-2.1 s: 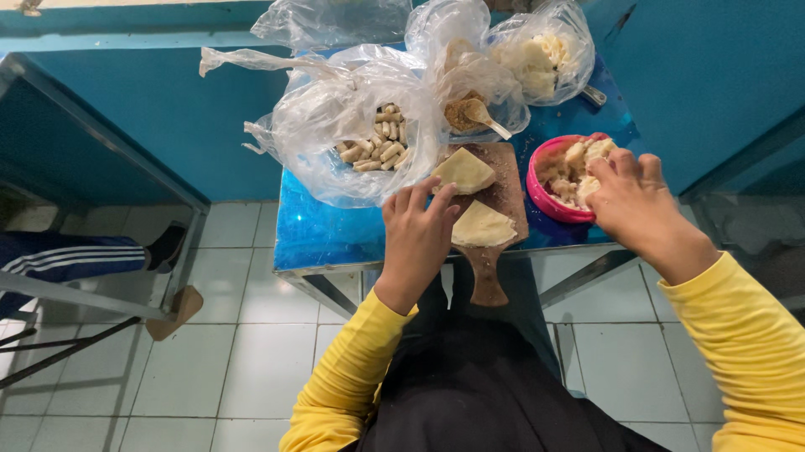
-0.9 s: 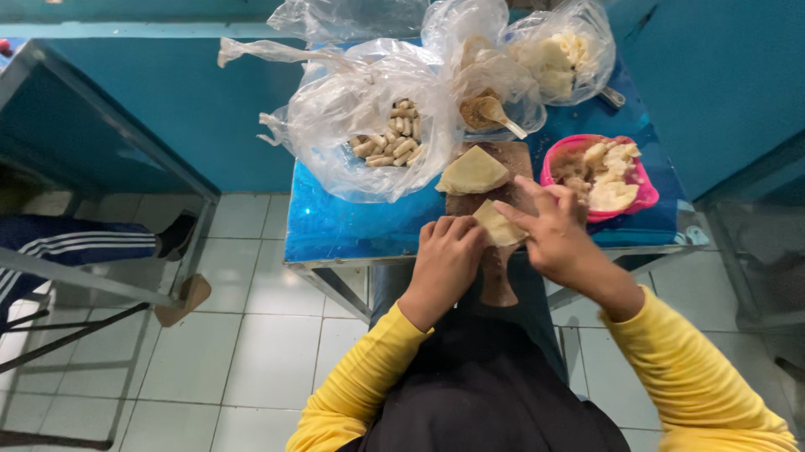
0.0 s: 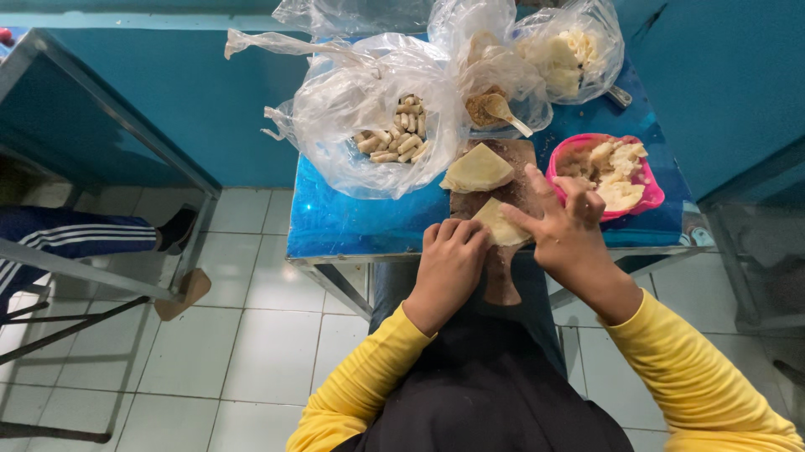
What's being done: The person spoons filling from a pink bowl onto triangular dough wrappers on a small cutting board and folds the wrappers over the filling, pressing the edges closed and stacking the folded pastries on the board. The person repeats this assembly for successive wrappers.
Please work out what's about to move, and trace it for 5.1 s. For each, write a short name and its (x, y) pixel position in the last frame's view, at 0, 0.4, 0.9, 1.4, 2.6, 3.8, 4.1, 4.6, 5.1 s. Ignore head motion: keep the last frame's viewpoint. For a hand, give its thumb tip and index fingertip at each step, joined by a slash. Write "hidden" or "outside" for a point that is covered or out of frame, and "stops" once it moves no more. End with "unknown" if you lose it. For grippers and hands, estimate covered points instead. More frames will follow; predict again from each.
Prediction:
small cream plastic spoon: (507, 114) (507, 114) (507, 114) (507, 114) (507, 114) (501, 107) (512, 107) (545, 146) (525, 220)
left hand: (484, 247)/(487, 233) (482, 248)/(487, 234) (483, 250)/(487, 232) (481, 247)/(488, 234) (480, 247)/(485, 237) (481, 217)/(481, 210) (480, 221)/(481, 212) (475, 223)/(477, 201) (470, 223)/(469, 200)
right hand: (535, 227)/(505, 210) (539, 218)/(515, 203) (527, 204)/(500, 187) (544, 227)/(509, 218) (564, 206)/(543, 209) (516, 101)/(508, 103) (535, 103)/(528, 105) (584, 154)/(574, 154) (568, 227)/(559, 217)

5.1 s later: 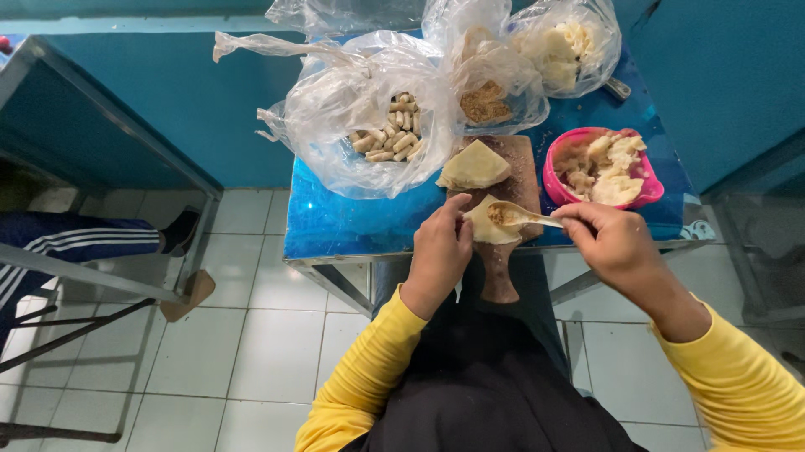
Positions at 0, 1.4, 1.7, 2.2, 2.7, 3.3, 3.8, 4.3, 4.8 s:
small cream plastic spoon: (525, 217) (500, 124) stops
left hand: (469, 221)/(467, 198) (475, 224)/(476, 198) (474, 222)/(477, 198) (474, 223)/(476, 198) (482, 228)/(484, 199) (482, 237)/(490, 231) (489, 244)/(485, 234) (487, 223)/(486, 215) (485, 225)/(487, 221)
right hand: (568, 223)/(559, 213) (520, 140)/(521, 126) (517, 233)/(529, 231) (512, 232)/(519, 220) (514, 221)/(516, 203) (505, 227)/(505, 212) (509, 230)/(512, 227) (505, 221)/(514, 221) (504, 228)/(502, 222)

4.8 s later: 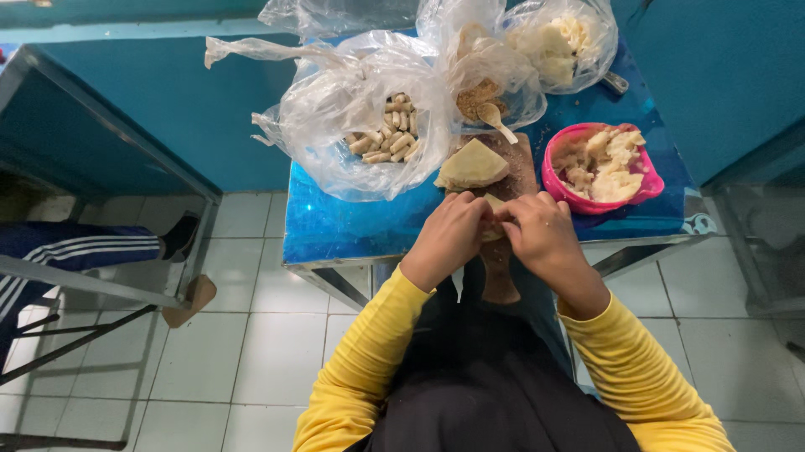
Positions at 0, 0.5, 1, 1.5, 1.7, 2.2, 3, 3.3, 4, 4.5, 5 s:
left hand: (484, 223)/(486, 219) (479, 216)/(484, 213) (479, 214)/(485, 211) (480, 211)/(484, 209) (478, 210)/(484, 207) (475, 214)/(487, 184) (408, 150)/(394, 129) (460, 191)/(447, 167) (457, 197)/(451, 184) stops
right hand: (504, 225)/(501, 219) (501, 212)/(503, 207) (503, 211)/(502, 208) (502, 211)/(501, 207) (502, 208)/(500, 203) (506, 207)/(493, 192) (587, 196)/(596, 171) (618, 216)/(615, 192) (612, 210)/(607, 199) (608, 211)/(604, 202) (599, 221)/(607, 207)

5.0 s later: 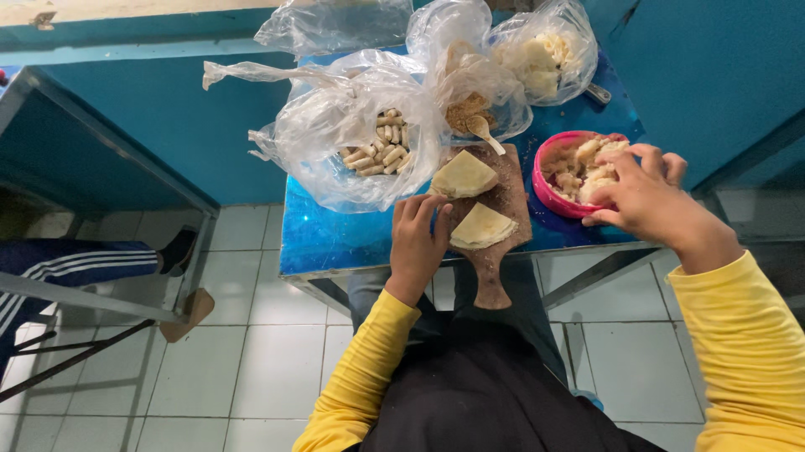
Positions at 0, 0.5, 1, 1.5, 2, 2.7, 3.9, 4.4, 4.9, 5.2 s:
left hand: (449, 208)/(444, 199) (462, 217)/(457, 205) (477, 236)/(471, 234) (475, 234)/(470, 233) (471, 235)/(467, 233) (472, 235)/(468, 235) (467, 229)/(459, 237) (467, 227)/(458, 238) (464, 221)/(454, 224) (476, 231)/(460, 231)
right hand: (589, 228)/(596, 214) (591, 222)/(596, 193) (521, 230)/(483, 209) (523, 210)/(503, 202) (506, 208)/(485, 192) (516, 211)/(494, 190) (528, 248)/(488, 234) (542, 237)/(507, 220) (533, 165)/(526, 161) (488, 147)/(504, 131)

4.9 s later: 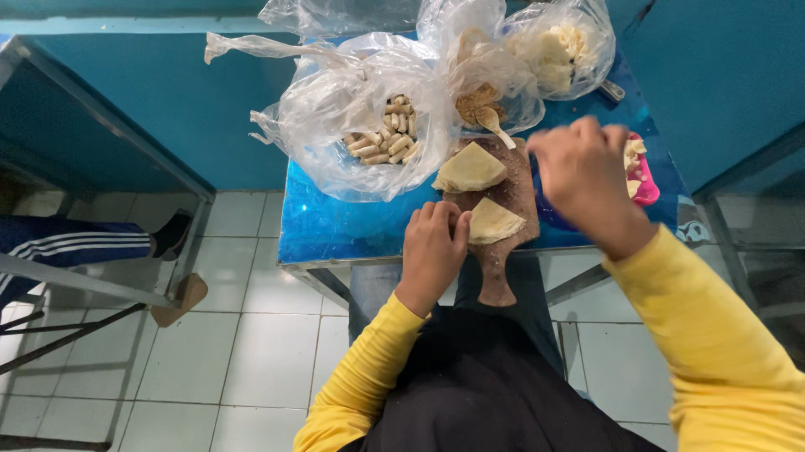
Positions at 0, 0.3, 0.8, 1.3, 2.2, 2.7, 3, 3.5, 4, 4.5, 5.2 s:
small cream plastic spoon: (494, 126) (495, 124) (493, 110) (501, 110) (511, 215) (502, 216) (517, 185) (499, 123) stops
left hand: (469, 215)/(458, 218) (480, 227)/(464, 225) (476, 221)/(471, 206) (468, 221)/(462, 208) (461, 222)/(456, 207) (461, 221)/(455, 196) (466, 220)/(462, 197) (470, 219)/(465, 196) (477, 216)/(476, 194) (476, 223)/(481, 196) (487, 221)/(488, 209)
right hand: (541, 161)/(535, 157) (495, 142)/(512, 126) (500, 106)/(503, 108) (519, 105)/(515, 109) (546, 217)/(536, 207) (549, 236)/(529, 219) (555, 188)/(548, 181) (512, 122)/(514, 106) (503, 224)/(510, 217) (506, 211)/(505, 202) (503, 218)/(507, 195)

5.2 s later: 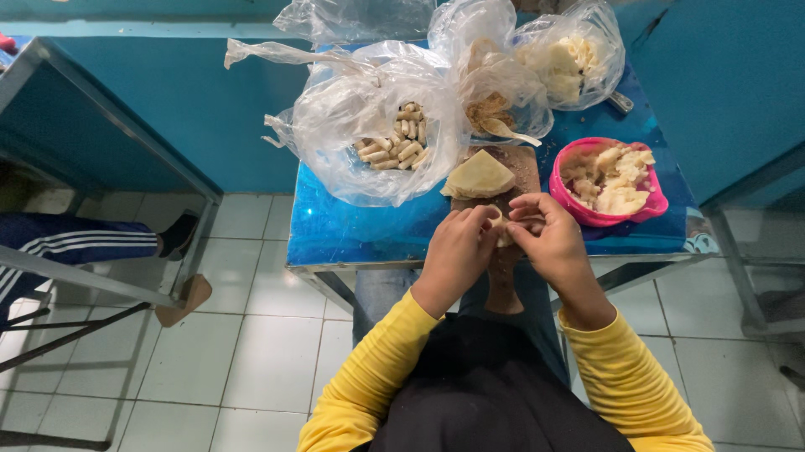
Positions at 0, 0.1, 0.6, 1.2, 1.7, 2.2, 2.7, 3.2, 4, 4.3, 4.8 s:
left hand: (495, 230)/(495, 218) (494, 228)/(495, 217) (490, 227)/(491, 217) (488, 236)/(491, 226) (489, 226)/(493, 218) (486, 222)/(483, 202) (481, 237)/(489, 219) (484, 230)/(489, 221) (479, 228)/(483, 223) stops
right hand: (509, 227)/(514, 205) (508, 226)/(514, 203) (510, 239)/(499, 230) (503, 230)/(502, 225) (504, 229)/(502, 224) (501, 225)/(506, 219) (503, 232)/(504, 216) (501, 231)/(498, 226) (509, 226)/(496, 219) (500, 226)/(495, 222) (497, 217)/(497, 214)

